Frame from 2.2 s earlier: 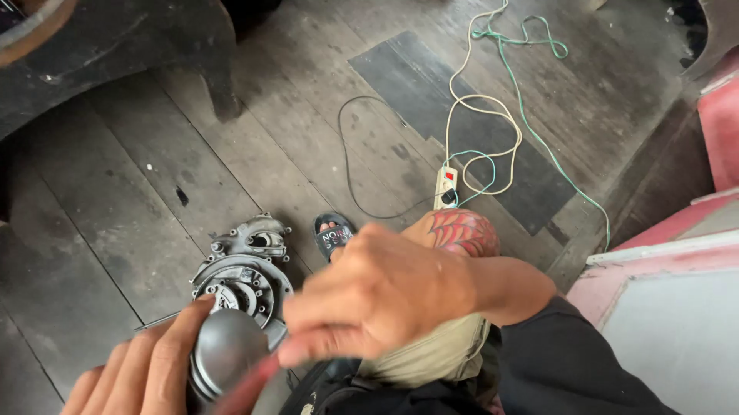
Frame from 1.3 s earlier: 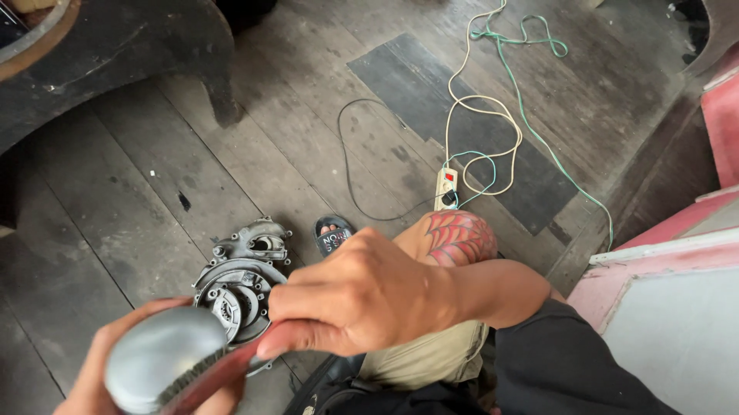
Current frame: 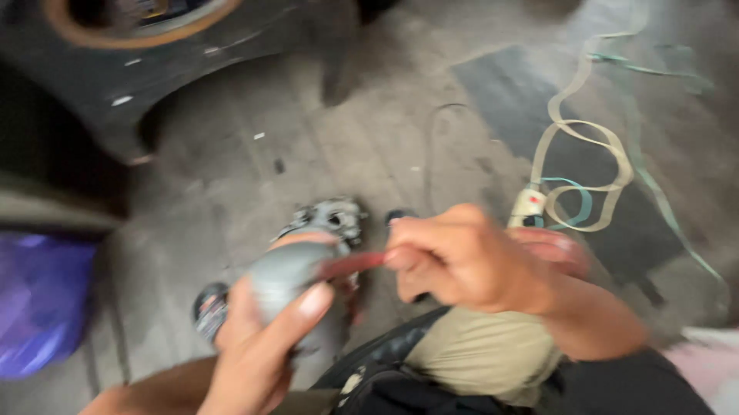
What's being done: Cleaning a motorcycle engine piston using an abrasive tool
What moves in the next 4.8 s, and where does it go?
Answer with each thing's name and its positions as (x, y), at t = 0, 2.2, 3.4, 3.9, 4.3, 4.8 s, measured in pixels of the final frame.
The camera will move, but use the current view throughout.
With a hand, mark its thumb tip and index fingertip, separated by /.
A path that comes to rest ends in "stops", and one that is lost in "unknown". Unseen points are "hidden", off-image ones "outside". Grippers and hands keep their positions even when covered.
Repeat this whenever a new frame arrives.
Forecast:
silver engine piston: (296, 294) (398, 209) (287, 272) (295, 275) (299, 275) (309, 272)
red-handled wire brush: (360, 263) (421, 141) (329, 279) (337, 253) (338, 278) (346, 265)
right hand: (395, 260)/(404, 275) (411, 245)/(392, 160) (369, 279)/(350, 266) (368, 265)/(351, 247) (368, 282)/(352, 262) (382, 276)/(363, 254)

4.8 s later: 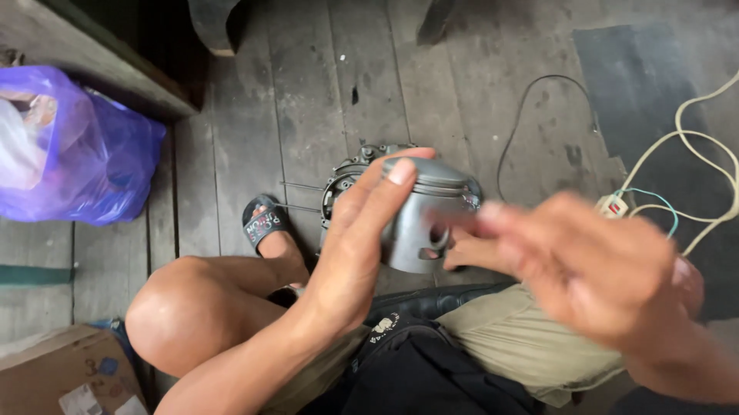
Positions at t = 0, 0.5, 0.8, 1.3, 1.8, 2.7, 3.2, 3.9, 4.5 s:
silver engine piston: (425, 216) (415, 269) (434, 259) (415, 228) (417, 197) (362, 158) (380, 179) (368, 223) (375, 231)
red-handled wire brush: (468, 220) (462, 279) (489, 271) (472, 251) (482, 190) (386, 154) (416, 182) (398, 209) (392, 230)
left hand: (405, 169)/(435, 159) (379, 217)/(407, 203) (377, 200)/(402, 182) (382, 152)/(393, 136) (410, 147)/(423, 126) (441, 174)/(405, 87) (435, 195)/(404, 117) (377, 230)/(366, 200) (379, 234)/(371, 201)
right hand: (507, 244)/(492, 213) (471, 265)/(445, 234) (484, 236)/(431, 167) (468, 168)/(435, 108) (499, 178)/(491, 163) (494, 162)/(480, 149) (452, 180)/(453, 177) (410, 209)/(409, 207) (399, 224)/(399, 221)

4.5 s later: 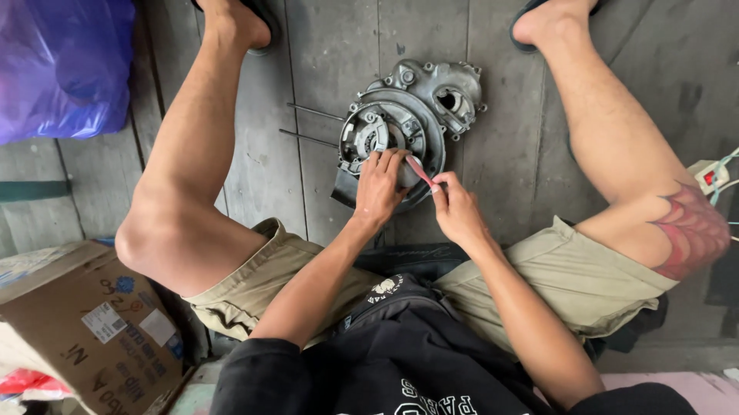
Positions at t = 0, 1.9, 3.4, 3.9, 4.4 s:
silver engine piston: (403, 174) (404, 201) stops
red-handled wire brush: (424, 175) (431, 201) stops
left hand: (408, 190)/(405, 151) outside outside outside outside
right hand: (437, 186)/(436, 181) outside outside outside outside

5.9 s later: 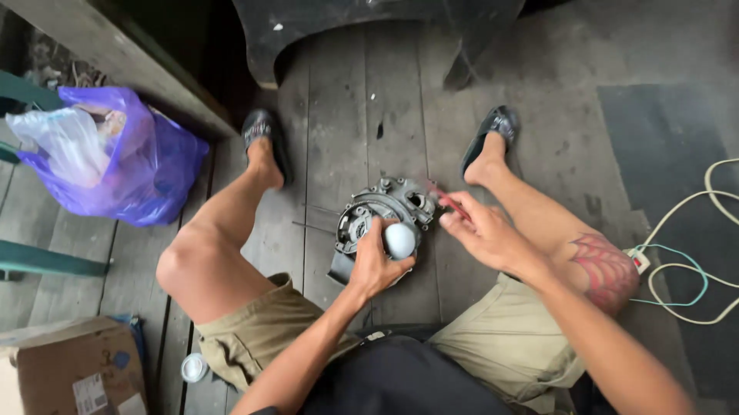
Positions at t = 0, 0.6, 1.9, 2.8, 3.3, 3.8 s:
silver engine piston: (400, 241) (440, 226) (376, 273) (403, 258) (398, 265) (392, 286)
red-handled wire brush: (447, 201) (379, 358) (429, 254) (408, 267) (407, 270) (434, 247)
left hand: (411, 259)/(393, 223) (469, 237)/(458, 221) (373, 234)/(428, 253) (443, 277)/(423, 228) (456, 280)/(446, 245) (461, 303)/(435, 235)
right hand: (443, 220)/(444, 212) (423, 353)/(496, 386) (476, 260)/(494, 269) (447, 271)/(480, 270) (462, 272)/(491, 271) (500, 254)/(527, 264)

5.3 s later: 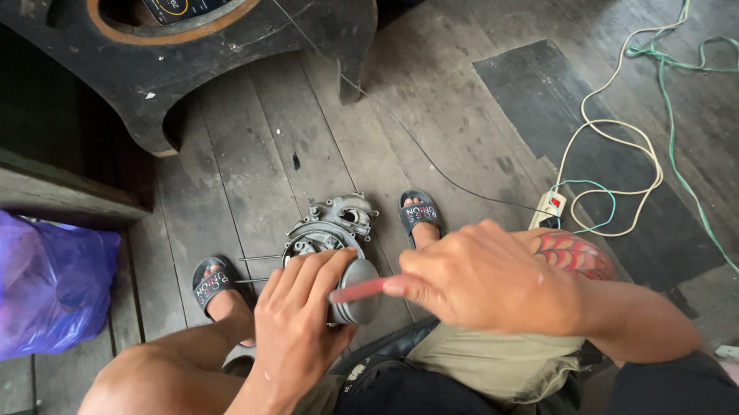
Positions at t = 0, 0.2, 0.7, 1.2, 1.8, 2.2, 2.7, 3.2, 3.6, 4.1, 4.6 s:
silver engine piston: (350, 293) (346, 289) (346, 290) (318, 291) (320, 290) (355, 286) (293, 289) (324, 297) (313, 287) (327, 292) (315, 287)
red-handled wire brush: (369, 288) (374, 290) (368, 271) (367, 292) (357, 303) (349, 296) (384, 253) (362, 282) (350, 278) (349, 292) (353, 287)
left hand: (346, 321)/(350, 255) (354, 311)/(346, 249) (362, 313)/(336, 253) (354, 306)/(339, 265) (364, 304)/(323, 252) (382, 307)/(341, 251) (324, 303)/(319, 251) (354, 316)/(349, 261) (347, 301)/(331, 251) (361, 309)/(344, 261) (357, 304)/(336, 254)
right hand: (391, 292)/(431, 282) (393, 296)/(433, 283) (383, 280)/(424, 271) (389, 300)/(424, 284) (378, 308)/(415, 289) (362, 303)/(405, 287) (405, 265)/(415, 242) (406, 273)/(356, 278) (400, 277)/(355, 272) (394, 292)/(352, 285) (399, 276)/(354, 282)

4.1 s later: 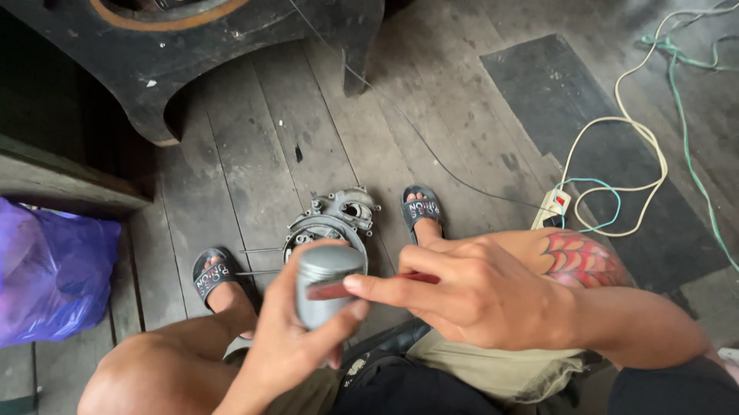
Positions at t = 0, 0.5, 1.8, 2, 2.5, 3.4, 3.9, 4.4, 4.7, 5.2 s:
silver engine piston: (329, 286) (317, 281) (345, 284) (338, 282) (334, 271) (351, 279) (341, 278) (313, 293) (345, 286) (351, 280)
red-handled wire brush: (352, 287) (357, 282) (361, 300) (364, 281) (372, 258) (361, 299) (372, 280) (376, 280) (365, 290) (364, 280)
left hand: (364, 304)/(347, 254) (360, 299)/(339, 247) (378, 304)/(363, 252) (372, 303)/(356, 251) (371, 287)/(348, 243) (379, 298)/(356, 247) (375, 294)/(348, 243) (340, 301)/(342, 247) (379, 302)/(353, 249) (383, 295)/(361, 243)
right hand: (398, 288)/(355, 279) (403, 271)/(358, 277) (411, 277)/(370, 276) (423, 272)/(381, 266) (417, 262)/(382, 252) (422, 284)/(371, 285) (422, 266)/(376, 265) (425, 268)/(388, 264) (412, 281)/(371, 279) (421, 270)/(373, 269)

